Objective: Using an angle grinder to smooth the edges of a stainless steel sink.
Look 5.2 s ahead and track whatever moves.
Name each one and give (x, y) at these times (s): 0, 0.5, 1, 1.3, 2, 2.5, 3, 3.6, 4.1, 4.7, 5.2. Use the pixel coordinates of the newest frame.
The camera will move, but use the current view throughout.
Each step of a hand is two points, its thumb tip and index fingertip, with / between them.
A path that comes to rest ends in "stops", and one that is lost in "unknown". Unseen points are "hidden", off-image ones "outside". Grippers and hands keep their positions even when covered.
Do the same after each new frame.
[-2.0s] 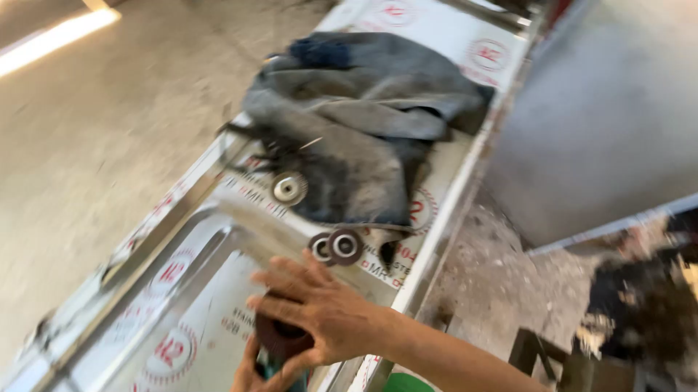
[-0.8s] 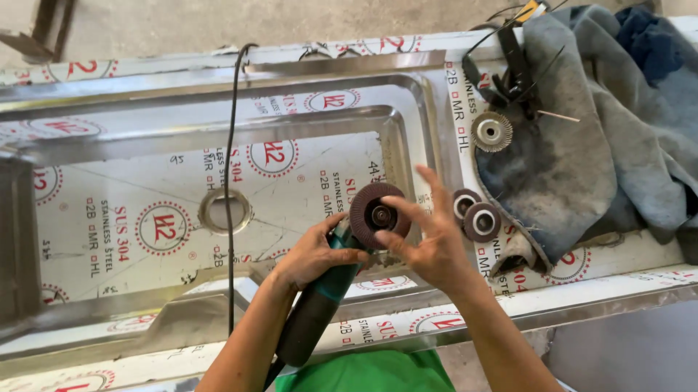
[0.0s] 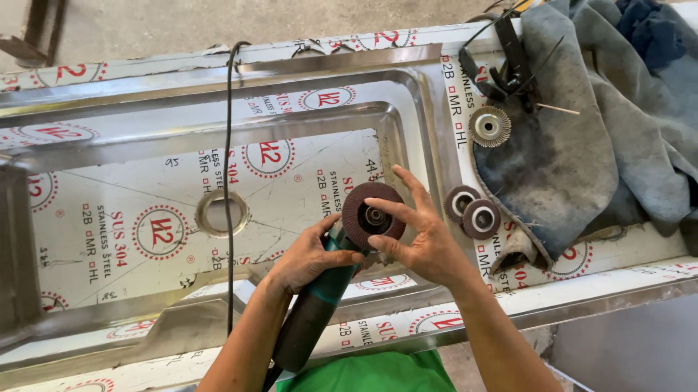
large maroon abrasive disc: (374, 216) (402, 207) (536, 170) stops
small flap disc with white ring: (490, 126) (490, 126) (490, 126) (490, 126) (488, 120) (487, 125) (406, 198) (377, 214) stops
small flap disc with white ring: (481, 219) (481, 219) (481, 219) (483, 217) (492, 227) stops
metal lock nut: (375, 216) (404, 205) hidden hidden hidden hidden hidden hidden (421, 203) (387, 212) (380, 212)
left hand: (359, 262)/(359, 217) (358, 260)/(349, 219) (358, 255)/(346, 216) (355, 256)/(341, 215) (358, 264)/(345, 221) (359, 266)/(346, 224) (364, 262)/(360, 221) (363, 265)/(358, 217) (359, 258)/(354, 216) (363, 259)/(357, 217) (363, 263)/(360, 218)
right hand: (370, 244)/(373, 207) (418, 201)/(420, 190) (542, 196)/(547, 186) (476, 232)/(493, 198) (480, 134)/(488, 128) (471, 137)/(489, 126) (434, 184)/(424, 195) (395, 207)/(392, 215) (419, 211)/(420, 190) (386, 224)/(390, 198) (375, 225)/(384, 205)

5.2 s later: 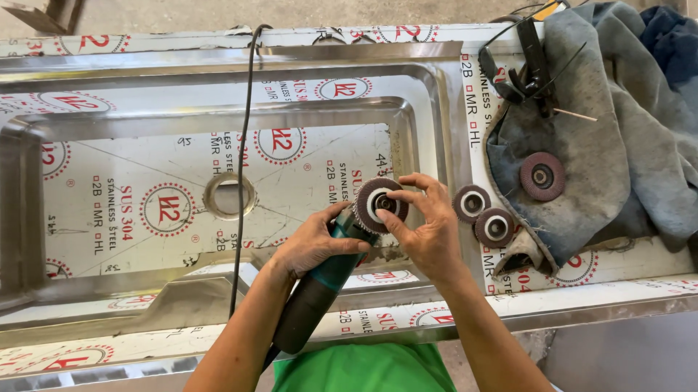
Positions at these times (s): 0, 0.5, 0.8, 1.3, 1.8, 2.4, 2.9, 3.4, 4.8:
small flap disc with white ring: (381, 205) (378, 205) (376, 205) (374, 205) (375, 205) (374, 206) (375, 203) (371, 204) (362, 203)
metal lock nut: (385, 204) (381, 203) (380, 204) (379, 202) (378, 203) (377, 205) (379, 201) (375, 203) (367, 202)
left hand: (365, 251)/(365, 209) (362, 251)/(361, 209) (360, 250)/(358, 208) (360, 249)/(354, 207) (359, 250)/(356, 208) (358, 250)/(354, 206) (360, 249)/(357, 205) (358, 250)/(356, 205) (348, 250)/(348, 204)
right hand: (379, 216)/(390, 197) (380, 219)/(388, 197) (382, 218)/(383, 195) (376, 216)/(379, 197) (371, 218)/(391, 201) (378, 226)/(385, 204) (385, 212)/(396, 180) (376, 211)/(382, 196) (380, 198)/(387, 198)

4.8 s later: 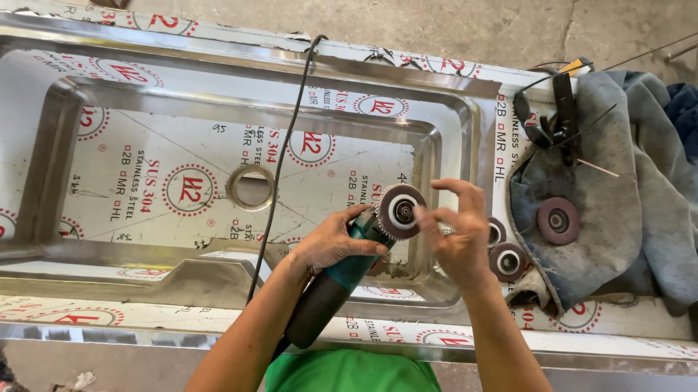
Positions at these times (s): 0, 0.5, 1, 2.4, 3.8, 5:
teal and black angle grinder: (345, 277) (352, 278) (343, 275) (44, 169) (97, 200) (101, 130)
small flap disc with white ring: (401, 211) (413, 217) (419, 198) outside (52, 195) (68, 94)
metal lock nut: (404, 211) (416, 217) (422, 201) outside hidden hidden
left hand: (381, 253)/(381, 211) (390, 258)/(386, 212) (382, 255)/(384, 185) outside/(48, 107) outside outside
right hand: (420, 209)/(425, 210) (425, 225)/(426, 212) (435, 210)/(432, 204) (51, 200)/(79, 179) (53, 209)/(92, 193) (59, 115)/(108, 107)

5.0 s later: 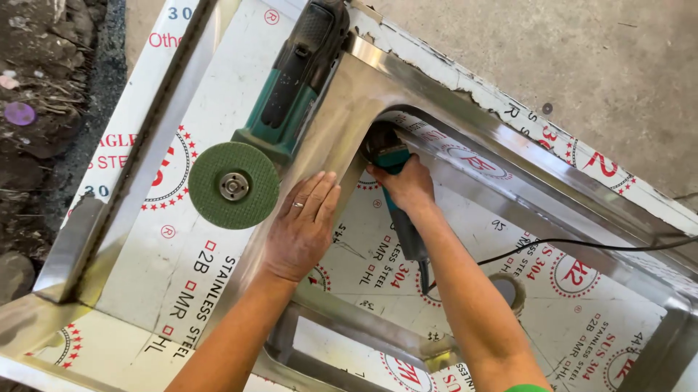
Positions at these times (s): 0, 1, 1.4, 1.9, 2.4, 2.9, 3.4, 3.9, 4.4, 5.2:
teal and black angle grinder: (401, 201) (408, 212) (437, 228) (437, 231) (455, 241) (455, 242) (406, 211) (385, 198) (394, 198) (394, 194)
small flap disc with white ring: (377, 142) (402, 156) (437, 173) (440, 178) (459, 188) (461, 190) (401, 158) (377, 143) (373, 145) (376, 141)
right hand: (369, 170)/(407, 168) (392, 173)/(419, 185) (428, 192)/(453, 209) (433, 196)/(456, 214) (451, 203)/(468, 221) (451, 203)/(464, 222) (393, 175)/(424, 190) (363, 167)/(402, 172) (362, 178)/(402, 167) (366, 171)/(407, 166)

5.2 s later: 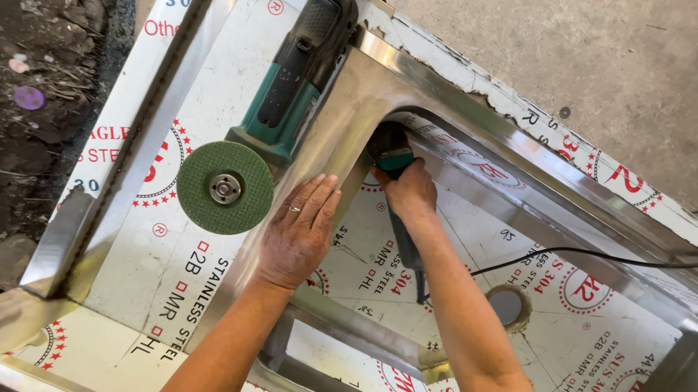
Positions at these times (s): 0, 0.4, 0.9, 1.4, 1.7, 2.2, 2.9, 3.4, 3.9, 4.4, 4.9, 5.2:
small flap disc with white ring: (384, 140) (385, 141) (388, 143) (377, 152) (387, 143) (385, 142) (378, 145) (383, 141) (384, 144) (373, 158) (384, 141) (382, 140)
right hand: (372, 172)/(415, 168) (369, 171)/(411, 170) (376, 172)/(417, 174) (367, 182)/(407, 176) (374, 172)/(415, 173) (373, 172)/(413, 170) (369, 185)/(409, 170) (373, 177)/(414, 165) (375, 172)/(416, 166) (366, 188)/(406, 175) (372, 171)/(416, 166) (371, 172)/(414, 164)

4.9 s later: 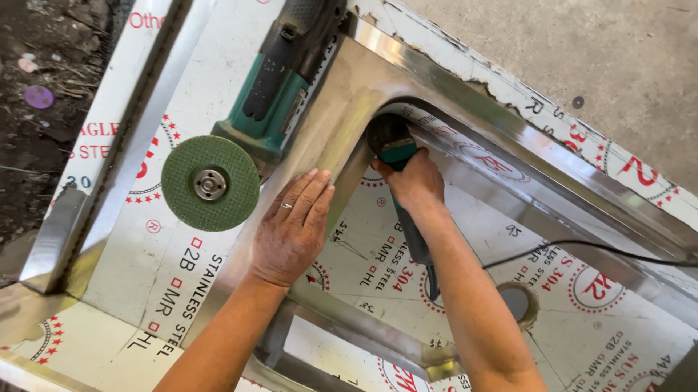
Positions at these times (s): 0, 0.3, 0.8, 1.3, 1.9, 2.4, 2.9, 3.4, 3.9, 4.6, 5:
teal and black angle grinder: (405, 189) (405, 188) (388, 224) (404, 191) (474, 246) (419, 215) (403, 206) (398, 204) (393, 200) (464, 241) (518, 270)
small flap disc with white ring: (385, 132) (383, 131) (357, 171) (382, 132) (476, 187) (420, 154) (411, 147) (409, 145) (402, 142) (473, 186) (528, 215)
right hand: (373, 163)/(419, 157) (371, 164)/(417, 156) (354, 210)/(391, 191) (372, 167)/(414, 159) (463, 207)/(487, 221) (406, 176)/(438, 191) (392, 167)/(427, 182) (389, 164)/(424, 182) (383, 162)/(418, 179) (457, 207)/(481, 220) (516, 234)/(528, 247)

